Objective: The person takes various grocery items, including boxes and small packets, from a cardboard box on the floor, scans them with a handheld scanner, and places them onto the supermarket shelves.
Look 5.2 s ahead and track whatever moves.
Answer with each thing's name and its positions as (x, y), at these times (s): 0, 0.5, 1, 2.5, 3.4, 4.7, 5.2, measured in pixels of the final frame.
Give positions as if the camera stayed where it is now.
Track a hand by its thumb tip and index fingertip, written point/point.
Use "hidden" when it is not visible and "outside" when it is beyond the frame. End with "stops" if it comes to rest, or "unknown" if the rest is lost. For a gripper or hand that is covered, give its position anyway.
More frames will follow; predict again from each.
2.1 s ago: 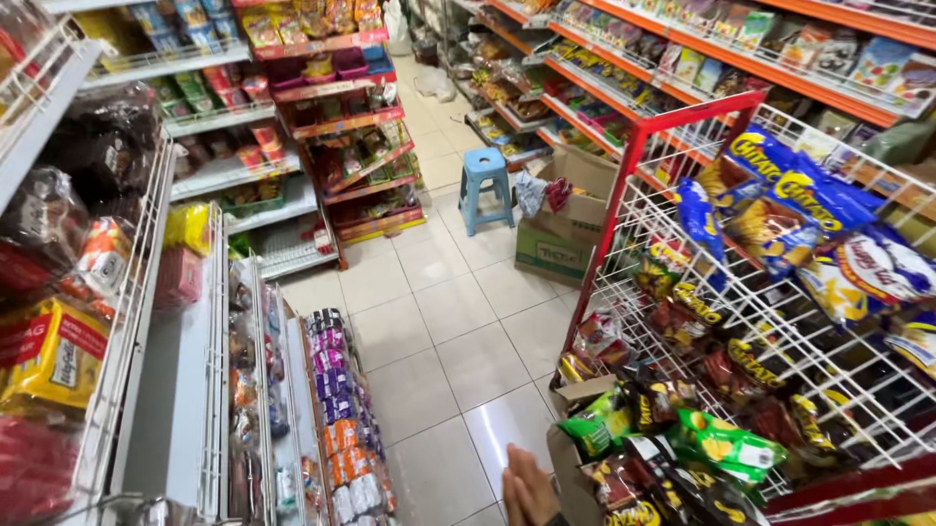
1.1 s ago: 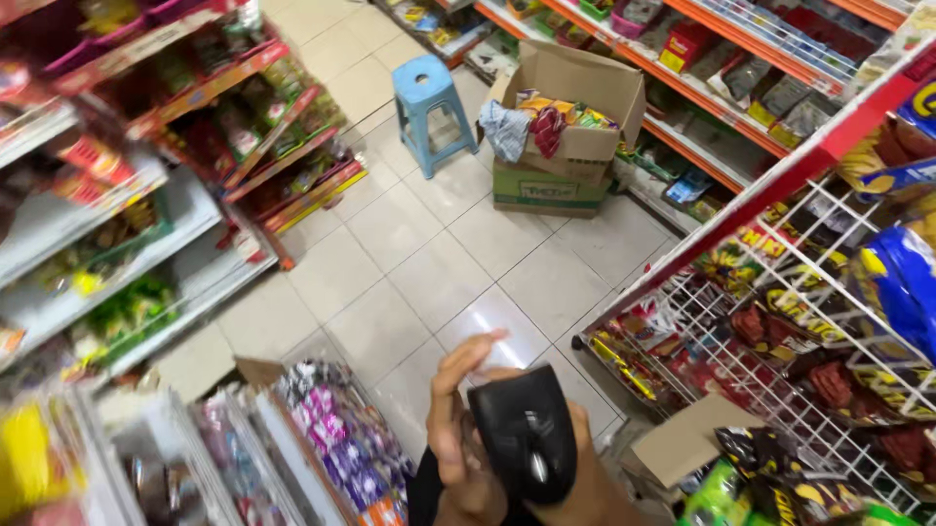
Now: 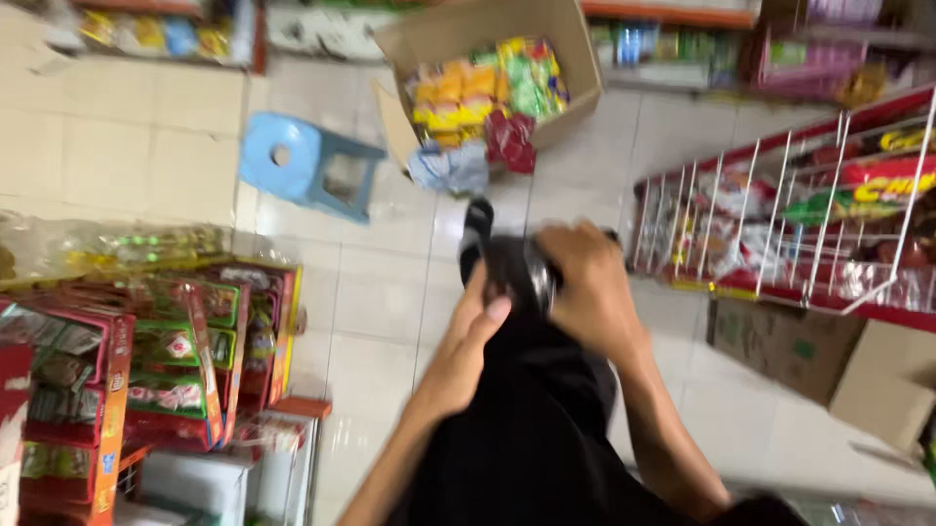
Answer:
black handheld barcode scanner: (519, 275) (495, 45) (523, 63) (346, 69) outside outside outside
yellow Maizena cornstarch box: (475, 96) (475, 96) (566, 81) (346, 100) outside outside outside
left hand: (498, 302)/(516, 247) (457, 37)/(466, 52) (569, 97)/(566, 66) (289, 20)/(351, 66) outside outside outside
right hand: (526, 288)/(535, 266) (460, 69)/(468, 59) (491, 62)/(511, 64) (312, 76)/(333, 75) outside outside outside

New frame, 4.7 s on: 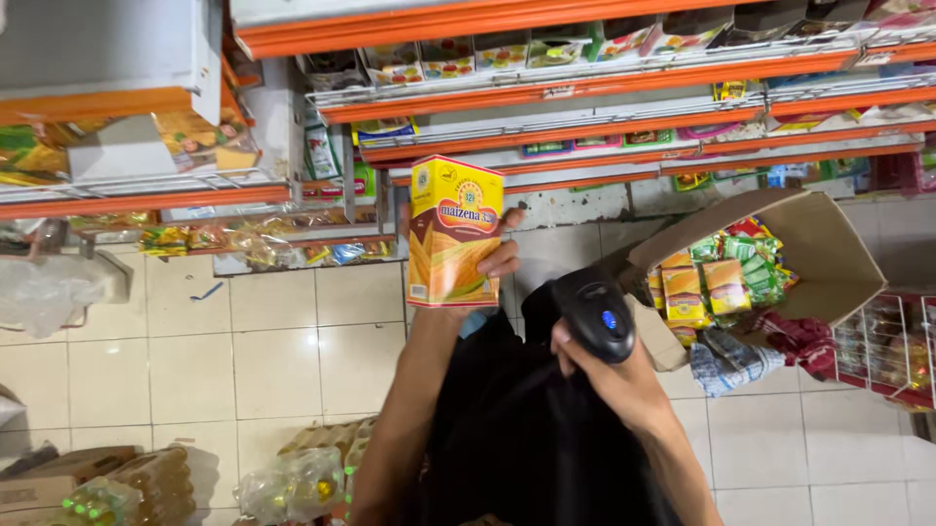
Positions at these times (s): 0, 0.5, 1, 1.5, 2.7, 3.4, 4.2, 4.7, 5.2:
black handheld barcode scanner: (595, 314) (641, 256) (686, 145) (665, 196) outside outside (628, 118) (735, 346) (690, 360)
yellow Maizena cornstarch box: (455, 234) (559, 261) (574, 167) (217, 95) outside outside hidden hidden hidden
yellow Maizena cornstarch box: (683, 292) (683, 292) (683, 292) (683, 292) (683, 292) (683, 292) (683, 292) (683, 292) (629, 301)
left hand: (406, 211)/(492, 191) (496, 232)/(547, 226) (558, 213)/(536, 157) (258, 142)/(198, 106) outside outside (589, 82)/(575, 28) (636, 307)/(654, 300) (608, 323)/(615, 294)
right hand: (555, 336)/(559, 336) (593, 285)/(608, 263) (631, 186)/(643, 163) (625, 250)/(618, 215) outside outside (587, 146)/(606, 125) (710, 333)/(704, 349) (680, 347)/(681, 352)

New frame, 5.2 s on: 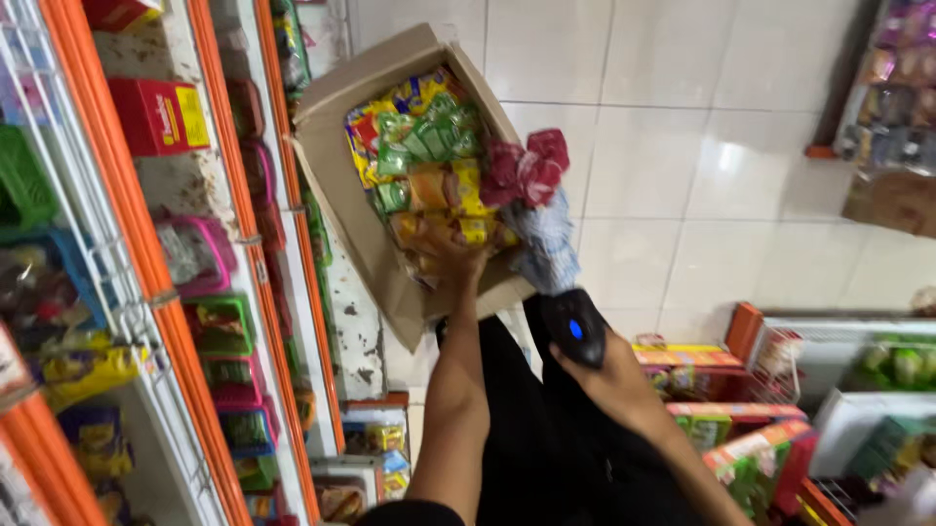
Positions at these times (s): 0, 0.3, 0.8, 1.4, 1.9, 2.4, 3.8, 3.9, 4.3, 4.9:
black handheld barcode scanner: (575, 327) (570, 339) outside outside outside outside hidden hidden outside outside
yellow Maizena cornstarch box: (456, 234) (450, 224) (393, 411) (369, 496) outside outside outside outside outside outside
left hand: (481, 246)/(442, 221) (476, 233)/(425, 221) (283, 406)/(354, 380) outside/(309, 512) outside outside outside outside outside outside
right hand: (553, 350)/(559, 331) (557, 366)/(567, 356) outside outside outside outside outside outside outside outside

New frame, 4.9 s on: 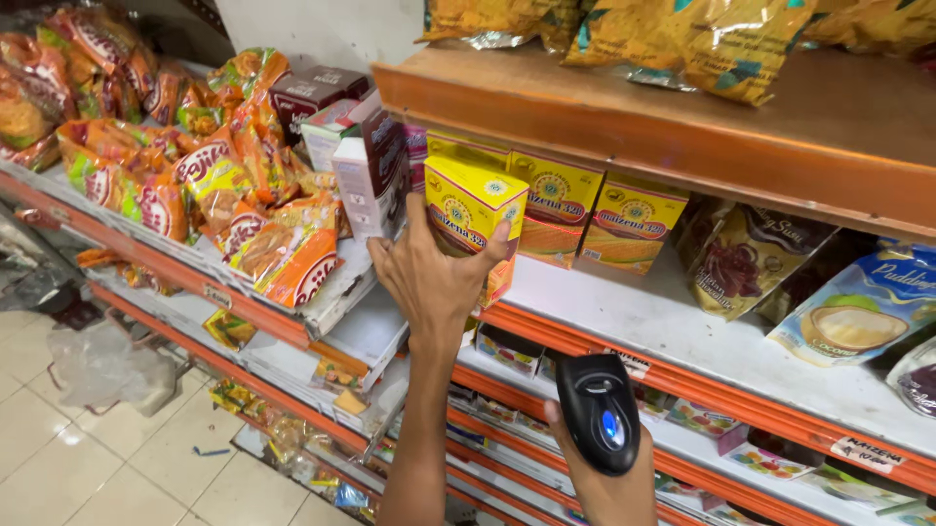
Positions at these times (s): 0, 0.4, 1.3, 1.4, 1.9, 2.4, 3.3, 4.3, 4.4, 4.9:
black handheld barcode scanner: (598, 411) (619, 433) outside outside outside outside outside outside outside (584, 360)
yellow Maizena cornstarch box: (474, 222) (464, 196) hidden hidden hidden hidden hidden (392, 172) stops
yellow Maizena cornstarch box: outside outside outside outside outside outside outside outside (631, 471) (462, 224)
left hand: (512, 226)/(436, 201) (511, 209)/(419, 188) outside outside outside outside outside (631, 525)/(684, 525) (561, 445)/(626, 437) (525, 255)/(407, 173)
right hand: (549, 408)/(566, 395) (564, 411)/(587, 395) outside outside outside outside outside outside outside (518, 372)/(550, 324)

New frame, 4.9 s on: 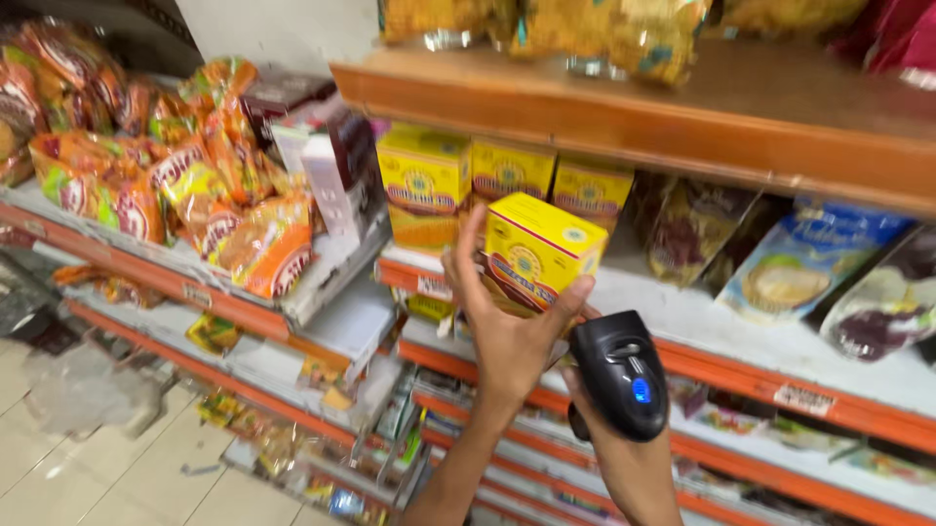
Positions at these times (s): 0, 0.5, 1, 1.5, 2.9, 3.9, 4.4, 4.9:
black handheld barcode scanner: (620, 373) (604, 332) (603, 312) (583, 314) outside outside outside outside
yellow Maizena cornstarch box: (426, 187) (426, 187) (426, 187) (438, 211) hidden hidden hidden hidden
yellow Maizena cornstarch box: (538, 256) (528, 220) (427, 384) stops
left hand: (587, 280)/(474, 212) (586, 241)/(495, 210) (500, 245)/(393, 204) (493, 242)/(388, 187) outside outside outside outside
right hand: (562, 387)/(584, 342) (557, 343)/(572, 321) (552, 314)/(578, 274) (537, 314)/(555, 296) outside outside outside outside

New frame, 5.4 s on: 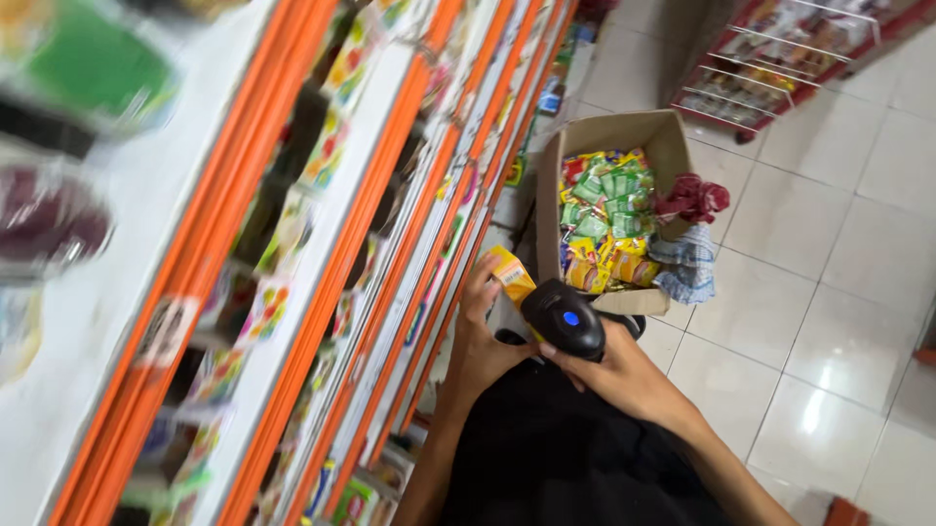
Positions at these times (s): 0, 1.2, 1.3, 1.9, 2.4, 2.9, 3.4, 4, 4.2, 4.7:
black handheld barcode scanner: (563, 320) outside outside outside outside outside (419, 377) (644, 367) (713, 387) (672, 382)
small yellow Maizena cornstarch box: (513, 279) outside outside outside outside outside hidden hidden hidden hidden
left hand: (551, 340)/(493, 278) outside outside outside outside outside outside (582, 365)/(616, 373) (641, 362)/(654, 361) (614, 310)/(616, 289)
right hand: (547, 351)/(556, 352) outside outside outside outside outside (347, 481)/(352, 470) (614, 387)/(615, 381) (678, 382)/(674, 386) (654, 389)/(654, 387)

